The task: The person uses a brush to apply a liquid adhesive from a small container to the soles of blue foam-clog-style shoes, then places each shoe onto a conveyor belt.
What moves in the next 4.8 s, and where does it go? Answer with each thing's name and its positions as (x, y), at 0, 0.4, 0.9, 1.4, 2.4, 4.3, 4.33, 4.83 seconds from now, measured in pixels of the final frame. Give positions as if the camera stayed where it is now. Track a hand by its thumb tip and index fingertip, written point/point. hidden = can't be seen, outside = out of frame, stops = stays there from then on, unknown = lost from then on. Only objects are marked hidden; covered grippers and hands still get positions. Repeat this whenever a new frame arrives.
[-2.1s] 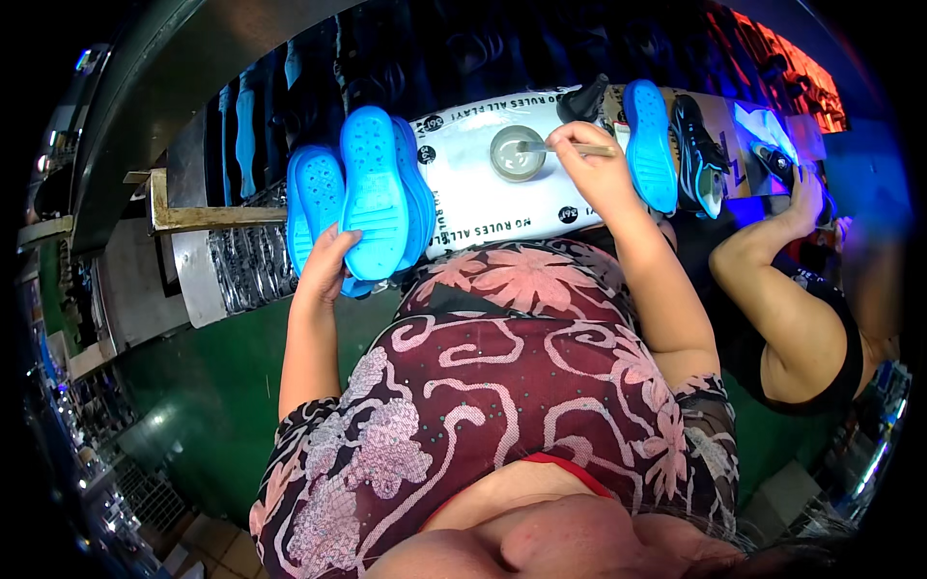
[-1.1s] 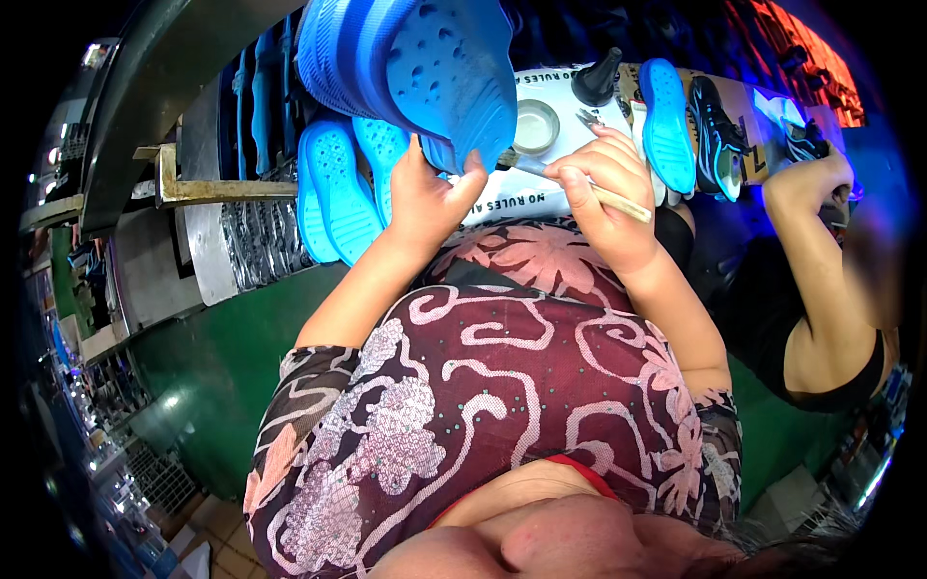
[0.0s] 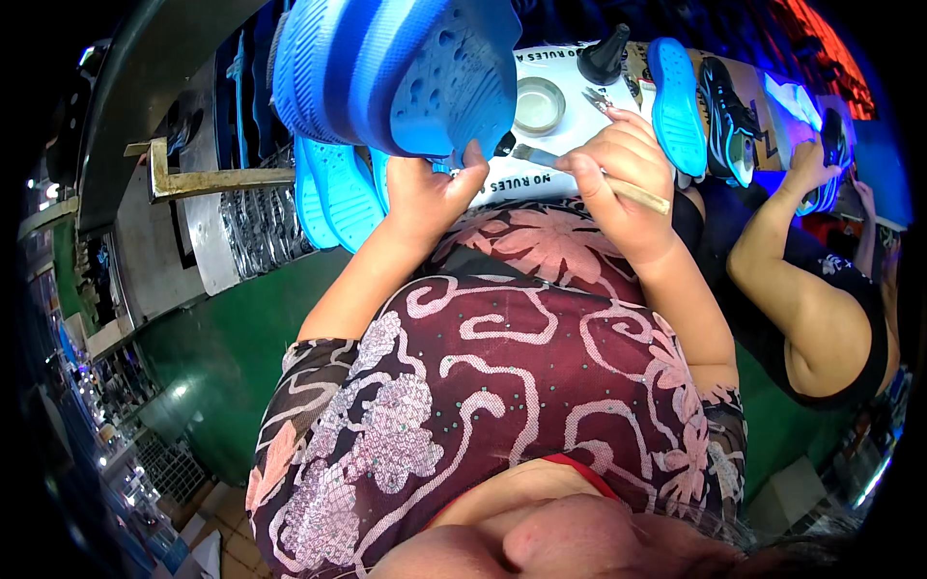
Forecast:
wooden-handled glue brush: (591, 177) (620, 187) (628, 178) (675, 188) (616, 123) (571, 166) (572, 168) (548, 176)
blue foam shoe sole: (413, 75) (454, 132) (349, 63) hidden hidden hidden hidden hidden
blue foam shoe sole: (345, 191) (345, 191) (345, 191) (345, 191) (345, 191) (369, 57) (370, 57) (370, 69)
left hand: (472, 148)/(465, 124) (464, 150)/(460, 125) (459, 133)/(447, 92) unknown
right hand: (568, 164)/(576, 166) (569, 165)/(576, 170) (608, 150)/(609, 169) (680, 166)/(660, 175) (617, 99)/(598, 115) (548, 150)/(560, 153) (545, 151)/(558, 155) (527, 166)/(538, 167)

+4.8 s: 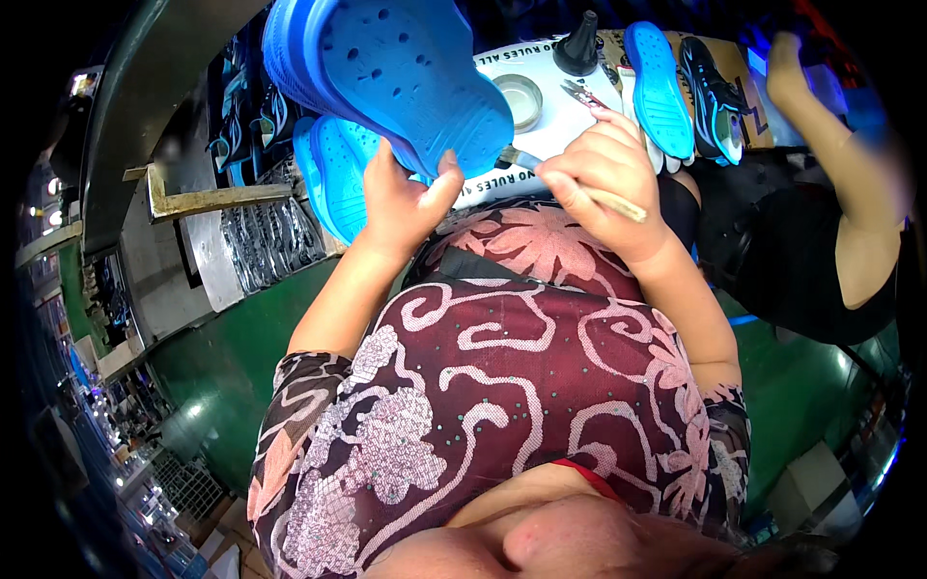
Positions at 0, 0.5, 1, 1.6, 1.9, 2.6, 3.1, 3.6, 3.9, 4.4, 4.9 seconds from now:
wooden-handled glue brush: (574, 184) (575, 189) (598, 183) (678, 186) (665, 193) (610, 168) (604, 169) (611, 170) (604, 150) (566, 177) (573, 174)
blue foam shoe sole: (398, 84) (398, 93) (402, 99) (768, 14) hidden hidden hidden hidden hidden hidden hidden
blue foam shoe sole: (380, 165) (380, 165) (380, 165) (380, 165) (380, 165) (380, 165) (380, 165) (340, 158) (341, 102) (396, 66) (387, 73)
left hand: (450, 157)/(429, 119) (454, 155)/(452, 130) (455, 157)/(455, 127) outside unknown
right hand: (553, 174)/(563, 175) (552, 180)/(563, 181) (579, 163)/(582, 172) (675, 164)/(661, 173) (674, 174)/(650, 183) (598, 148)/(578, 159) (611, 142)/(589, 160) (618, 142)/(594, 160) (609, 123)/(583, 144) (550, 156)/(553, 170) (546, 156)/(551, 162)

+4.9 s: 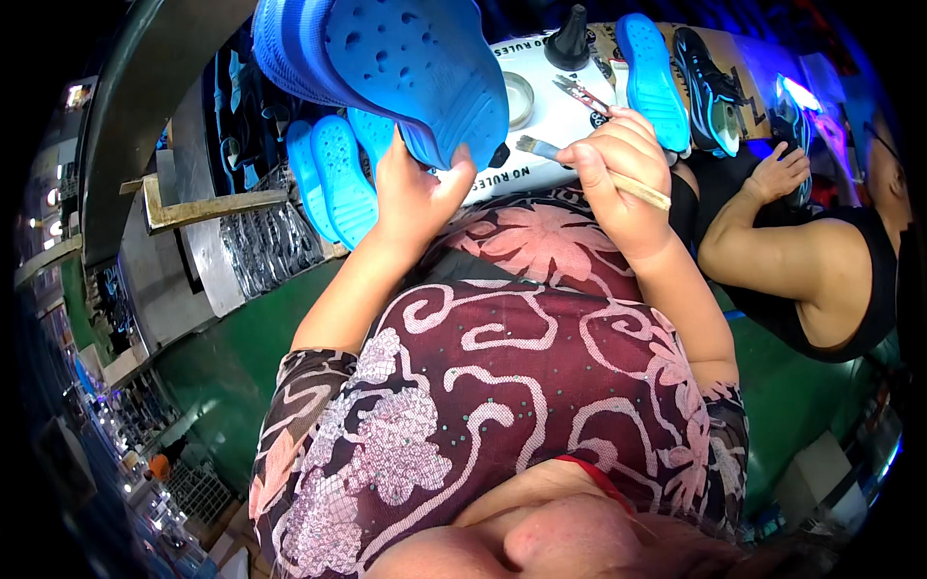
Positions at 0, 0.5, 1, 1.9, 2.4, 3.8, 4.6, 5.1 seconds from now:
wooden-handled glue brush: (594, 171) (580, 180) (574, 178) (676, 186) (661, 188) (589, 176) (579, 156) (515, 152)
blue foam shoe sole: (406, 72) (402, 92) (378, 84) (332, 37) hidden hidden hidden hidden
blue foam shoe sole: (345, 179) (345, 179) (345, 179) (345, 179) (345, 179) (345, 179) (301, 179) (317, 90)
left hand: (462, 150)/(440, 108) (468, 150)/(466, 117) (470, 148)/(458, 121) (420, 142)/(404, 67) unknown
right hand: (568, 154)/(571, 160) (555, 171)/(564, 172) (555, 163)/(559, 172) (661, 146)/(639, 162) (675, 168)/(652, 177) (591, 148)/(574, 165) (587, 126)/(568, 147) (503, 119)/(497, 143)

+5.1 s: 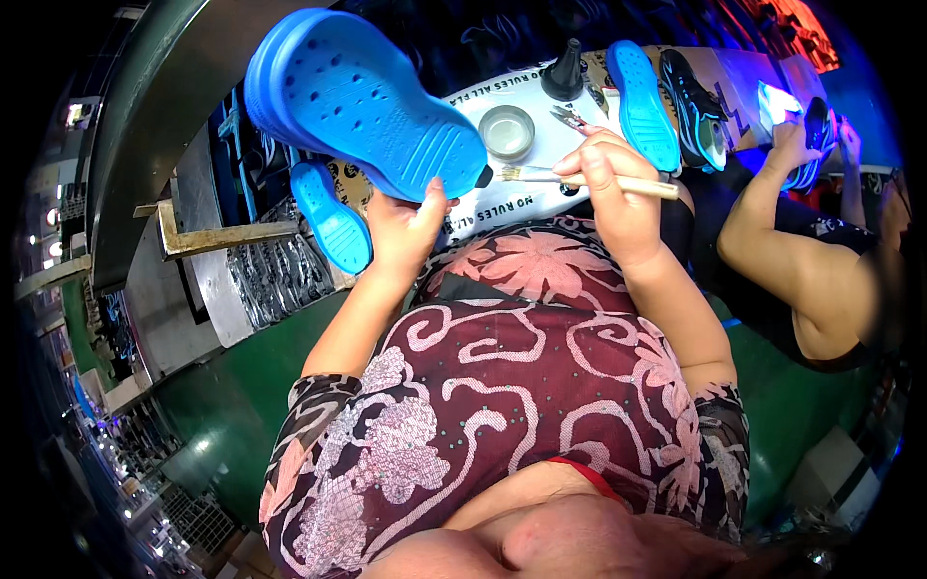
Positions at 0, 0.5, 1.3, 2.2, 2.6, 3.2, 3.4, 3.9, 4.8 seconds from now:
wooden-handled glue brush: (589, 179) (582, 193) (589, 207) (585, 195) (586, 191) (646, 193) (671, 214) (630, 193) (583, 136)
blue foam shoe sole: (369, 109) (404, 109) (414, 113) (402, 123) (424, 121) (426, 63) (688, 32) hidden hidden
left hand: (438, 180)/(425, 160) (454, 184)/(442, 157) (458, 180)/(445, 155) (462, 177)/(451, 152) (462, 174)/(454, 150) (447, 180)/(427, 103) (647, 66)/(629, 39) outside (322, 272)/(304, 248)
right hand: (582, 149)/(569, 170) (563, 173)/(562, 185) (562, 193)/(566, 197) (584, 173)/(570, 186) (581, 167)/(571, 182) (636, 168)/(622, 183) (645, 175)/(626, 187) (633, 171)/(613, 183) (577, 115)/(567, 130)

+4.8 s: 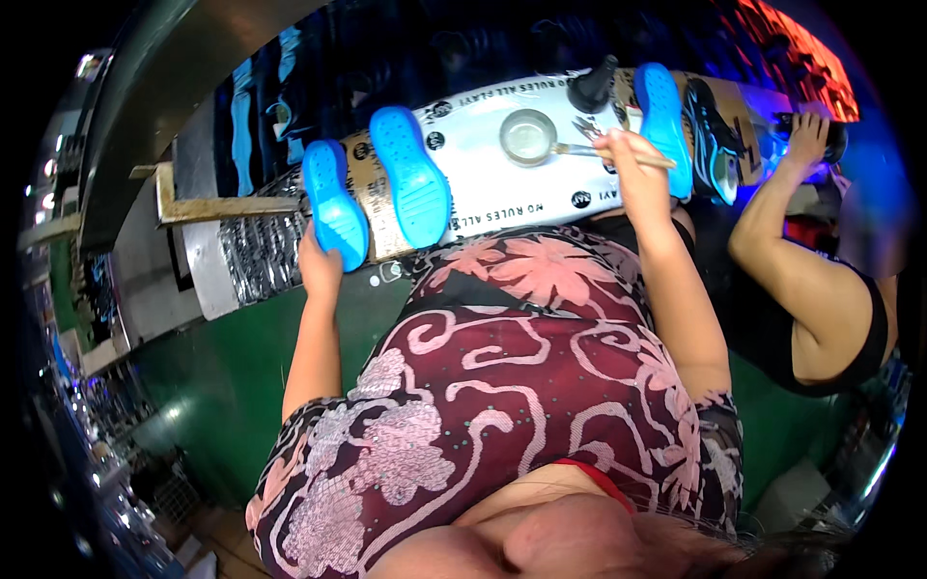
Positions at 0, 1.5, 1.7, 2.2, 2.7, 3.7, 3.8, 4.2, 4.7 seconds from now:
wooden-handled glue brush: (613, 153) (591, 194) (574, 203) (570, 204) (579, 214) (632, 211) (646, 207) (654, 211) (625, 201)
blue foam shoe sole: (411, 177) (403, 106) (414, 108) (418, 115) (424, 120) (347, 50) (399, 23) hidden hidden
left hand: (328, 249)/(312, 222) (458, 179)/(433, 144) (470, 179)/(448, 144) (472, 184)/(451, 145) (476, 182)/(462, 151) (461, 160)/(445, 112) (464, 161)/(439, 82) unknown
right hand: (612, 134)/(599, 145) (590, 170)/(571, 180) (567, 187)/(559, 196) (556, 187)/(561, 196) (555, 203)/(565, 206) (624, 185)/(613, 199) (643, 181)/(627, 194) (662, 188)/(643, 200) (633, 179)/(610, 190)

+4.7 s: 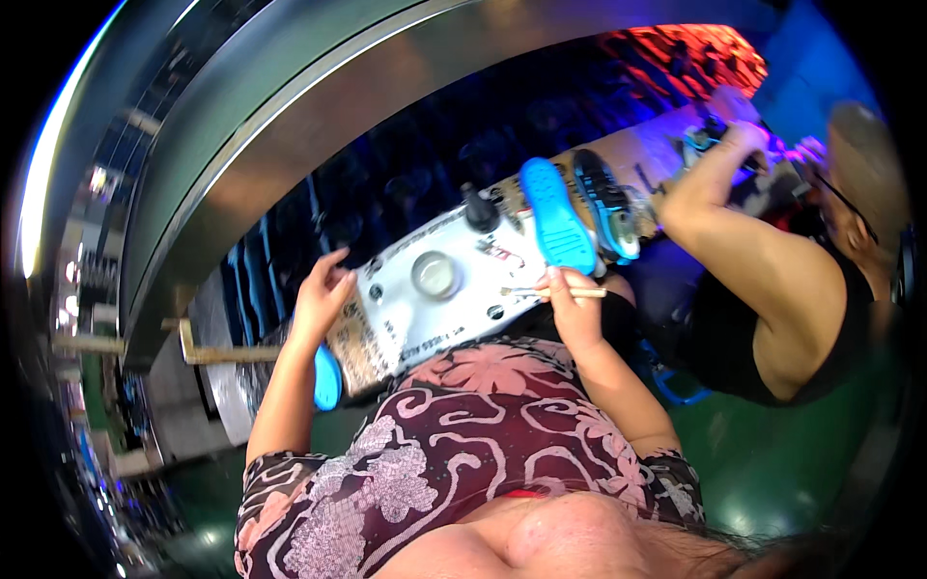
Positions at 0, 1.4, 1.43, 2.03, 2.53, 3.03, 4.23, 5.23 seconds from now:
wooden-handled glue brush: (555, 291) (484, 320) (484, 320) (488, 321) (487, 323) (485, 320) (545, 297) (509, 274)
blue foam shoe sole: (326, 378) (357, 256) (359, 257) (371, 266) (359, 272) (361, 279) hidden hidden
left hand: (356, 275)/(345, 253) (405, 316)/(395, 297) (407, 316)/(397, 297) (418, 322)/(408, 307) (417, 320)/(408, 304) (412, 312)/(403, 295) outside (200, 121)/(190, 133)
right hand: (554, 270)/(542, 286) (469, 304)/(474, 316) (468, 304)/(474, 316) (471, 312)/(480, 315) (467, 314)/(478, 319) (470, 308)/(476, 318) (552, 279)/(530, 292) (513, 269)/(502, 277)

